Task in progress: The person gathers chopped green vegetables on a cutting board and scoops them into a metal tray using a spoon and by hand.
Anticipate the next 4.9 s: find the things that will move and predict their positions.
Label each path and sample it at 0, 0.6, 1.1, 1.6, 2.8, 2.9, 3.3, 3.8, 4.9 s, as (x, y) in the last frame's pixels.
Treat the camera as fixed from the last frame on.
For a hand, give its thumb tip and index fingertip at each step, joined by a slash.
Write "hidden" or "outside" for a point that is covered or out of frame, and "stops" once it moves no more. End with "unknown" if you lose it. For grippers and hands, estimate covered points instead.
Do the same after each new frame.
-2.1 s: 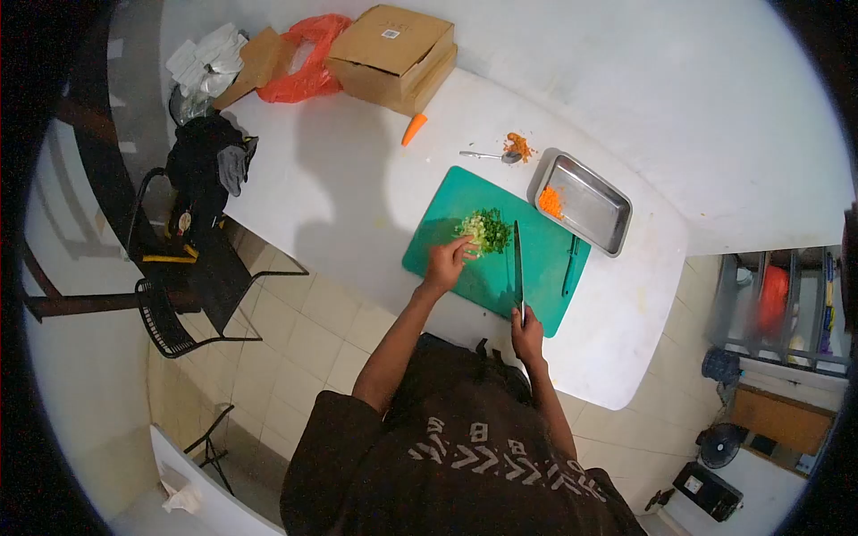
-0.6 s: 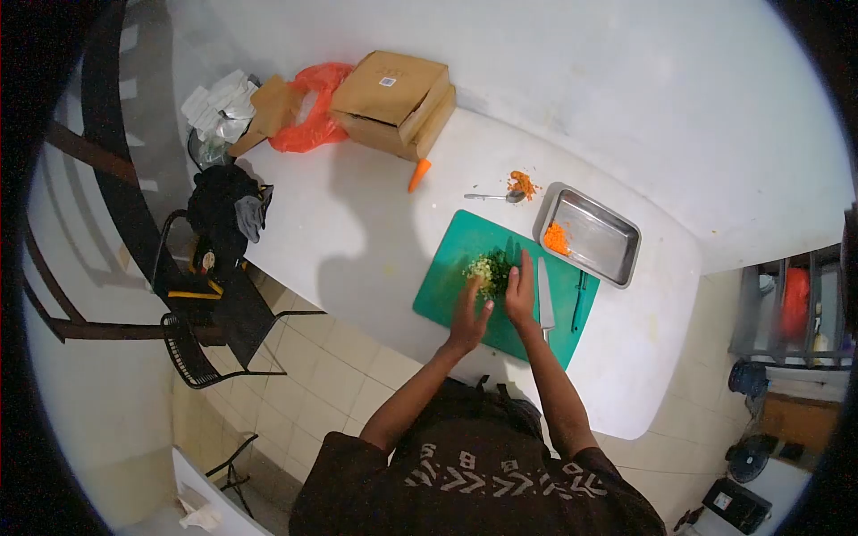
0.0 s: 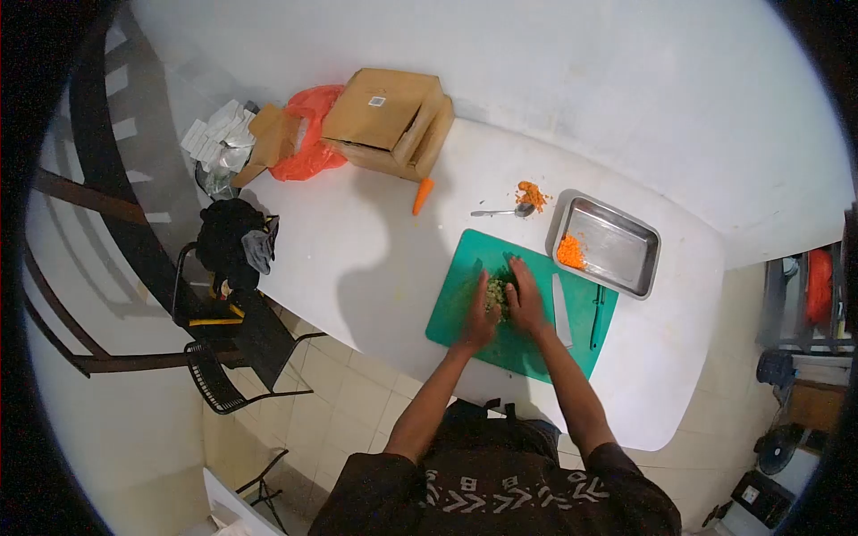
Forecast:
teal vegetable peeler: (595, 318) (595, 318) (595, 318) (595, 318) (595, 318) (595, 318) (595, 318) (599, 311) (614, 357)
pile of chopped green vegetables: (497, 292) (502, 301) (496, 305) (491, 313) (506, 299) stops
left hand: (500, 304)/(484, 272) (485, 310)/(492, 284) (478, 307)/(493, 297) (501, 336)/(506, 305) (514, 313)/(491, 285) (511, 312)/(487, 285) (463, 326)/(439, 308) (535, 363)/(533, 340) (550, 371)/(555, 349)
right hand: (508, 285)/(512, 259) (498, 313)/(497, 286) (499, 309)/(495, 296) (506, 317)/(511, 293) (546, 371)/(547, 351) (554, 367)/(560, 346) (559, 373)/(574, 347) (591, 330)/(609, 310) (574, 370)/(582, 355)

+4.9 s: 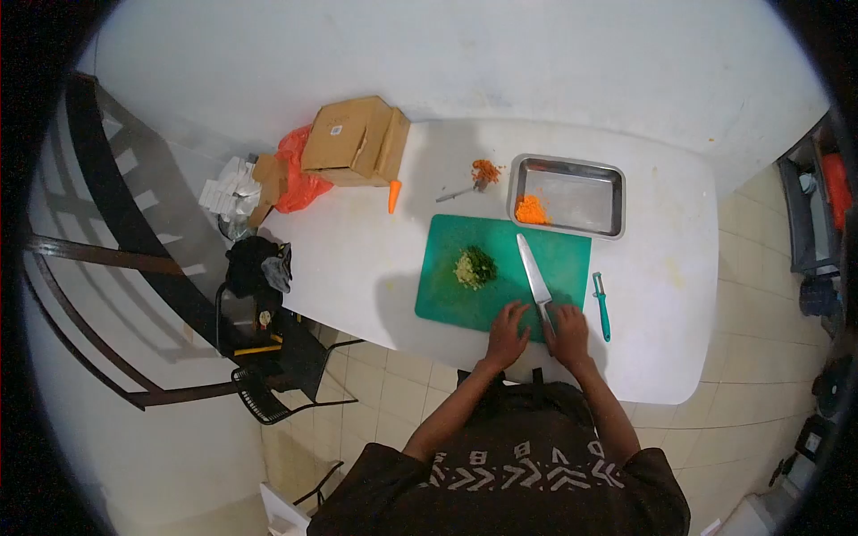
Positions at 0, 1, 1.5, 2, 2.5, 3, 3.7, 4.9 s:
metal spoon: (465, 190) (455, 197) (462, 183) (469, 233) (520, 275) (515, 274) (485, 274) (491, 279)
left hand: (528, 326)/(527, 304) (366, 303)/(370, 298) (391, 260)/(395, 253) (450, 275)/(442, 261) (488, 288)/(463, 251) (494, 279)/(471, 244) (468, 266)/(449, 244) (467, 288)/(465, 273)
right hand: (551, 321)/(554, 304) (466, 192)/(462, 191) (468, 193)/(467, 187) (479, 243)/(478, 238) (534, 280)/(530, 278) (523, 290)/(522, 281) (491, 286)/(489, 275) (503, 292)/(496, 281)

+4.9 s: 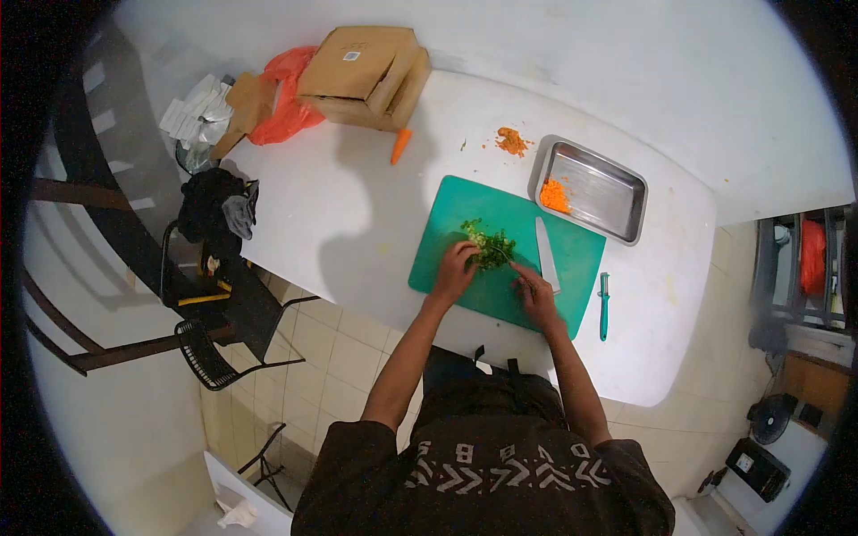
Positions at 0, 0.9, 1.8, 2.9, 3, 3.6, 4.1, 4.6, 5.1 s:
metal spoon: (511, 263) (499, 266) (509, 257) (499, 266) (495, 270) (509, 238) (507, 273) (515, 266) (503, 274)
left hand: (476, 265)/(478, 250) (473, 256)/(467, 243) (481, 250)/(479, 236) (473, 257)/(469, 242) (471, 258)/(468, 244) (469, 236)/(466, 219) (474, 268)/(476, 257) (479, 271)/(471, 254) (474, 261)/(473, 248)
right hand: (521, 278)/(514, 265) (507, 279)/(504, 265) (521, 266)/(513, 256) (507, 278)/(503, 263) (505, 289)/(500, 272) (521, 253)/(514, 242) (518, 291)/(512, 277) (525, 281)/(520, 270) (510, 290)/(507, 273)

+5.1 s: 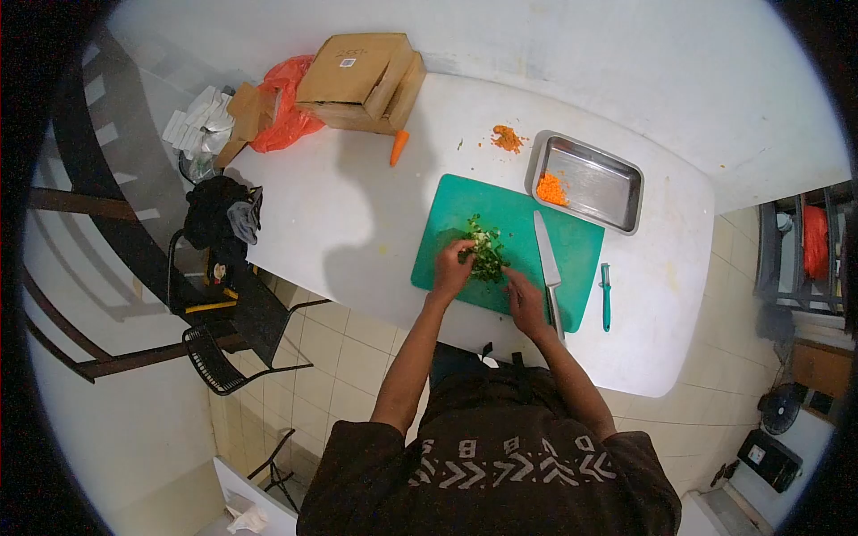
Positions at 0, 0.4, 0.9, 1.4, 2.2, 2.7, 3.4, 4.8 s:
metal spoon: (503, 267) (524, 263) (507, 262) (517, 261) (503, 271) (516, 268) (502, 276) (518, 262)
left hand: (474, 256)/(473, 243) (478, 279)/(466, 257) (476, 262)/(473, 247) (465, 255)/(464, 244) (476, 266)/(477, 255) (475, 274)/(468, 257) (471, 260)/(470, 249) (478, 267)/(471, 249)
right hand: (511, 282)/(507, 266) (528, 284)/(526, 269) (517, 272)/(508, 263) (522, 277)/(517, 260) (515, 285)/(506, 268) (523, 283)/(518, 270) (509, 292)/(503, 276) (524, 283)/(519, 266)

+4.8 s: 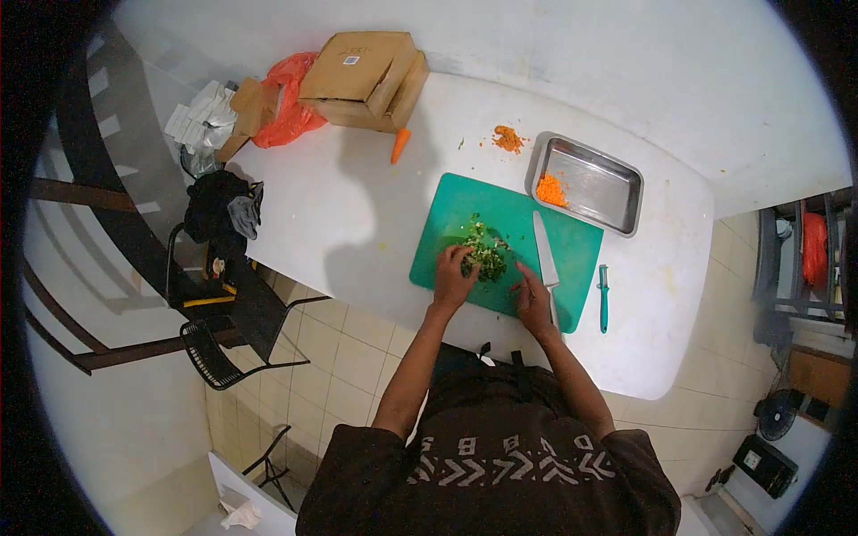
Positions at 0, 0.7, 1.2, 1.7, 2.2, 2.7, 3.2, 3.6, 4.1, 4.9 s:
metal spoon: (516, 261) (504, 266) (515, 264) (504, 273) (504, 273) (525, 281) (500, 267) (501, 275) (510, 274) (499, 275)
left hand: (476, 265)/(470, 248) (473, 262)/(473, 243) (464, 263)/(463, 249) (474, 266)/(470, 251) (466, 265)/(465, 252) (472, 280)/(464, 257) (476, 266)/(471, 247) (469, 270)/(466, 255) (464, 281)/(461, 274) (456, 270)/(456, 262)
right hand: (522, 282)/(518, 265) (513, 276)/(506, 263) (522, 286)/(517, 270) (512, 282)/(505, 272) (511, 291)/(505, 274) (532, 301)/(529, 287) (511, 277)/(504, 265) (506, 296)/(502, 278) (520, 295)/(514, 279) (514, 294)/(507, 279)

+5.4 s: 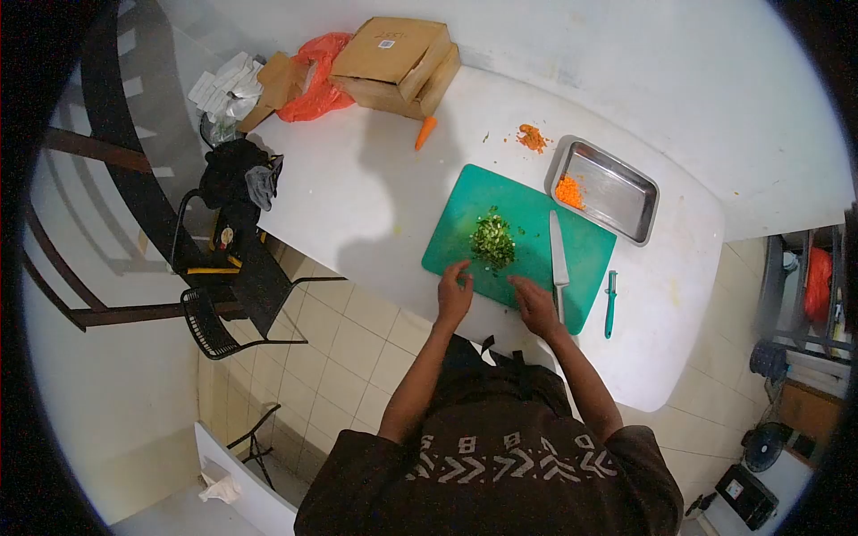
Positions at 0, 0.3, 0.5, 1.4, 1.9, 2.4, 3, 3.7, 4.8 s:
metal spoon: (507, 276) (511, 283) (519, 272) (529, 281) (517, 238) (526, 244) (511, 253) (521, 206) (541, 236)
left hand: (469, 275)/(468, 262) (476, 290)/(474, 275) (471, 286)/(466, 271) (497, 232)/(490, 210) (503, 243)/(496, 220) (497, 256)/(494, 234) (508, 248)/(484, 219) (495, 255)/(470, 232) (487, 227)/(473, 206)
right hand: (520, 292)/(513, 277) (524, 299)/(517, 285) (527, 291)/(520, 277) (553, 261)/(544, 273) (521, 225)/(517, 234) (533, 261)/(527, 253) (515, 261)/(509, 253) (537, 221)/(529, 216) (550, 262)/(547, 248)

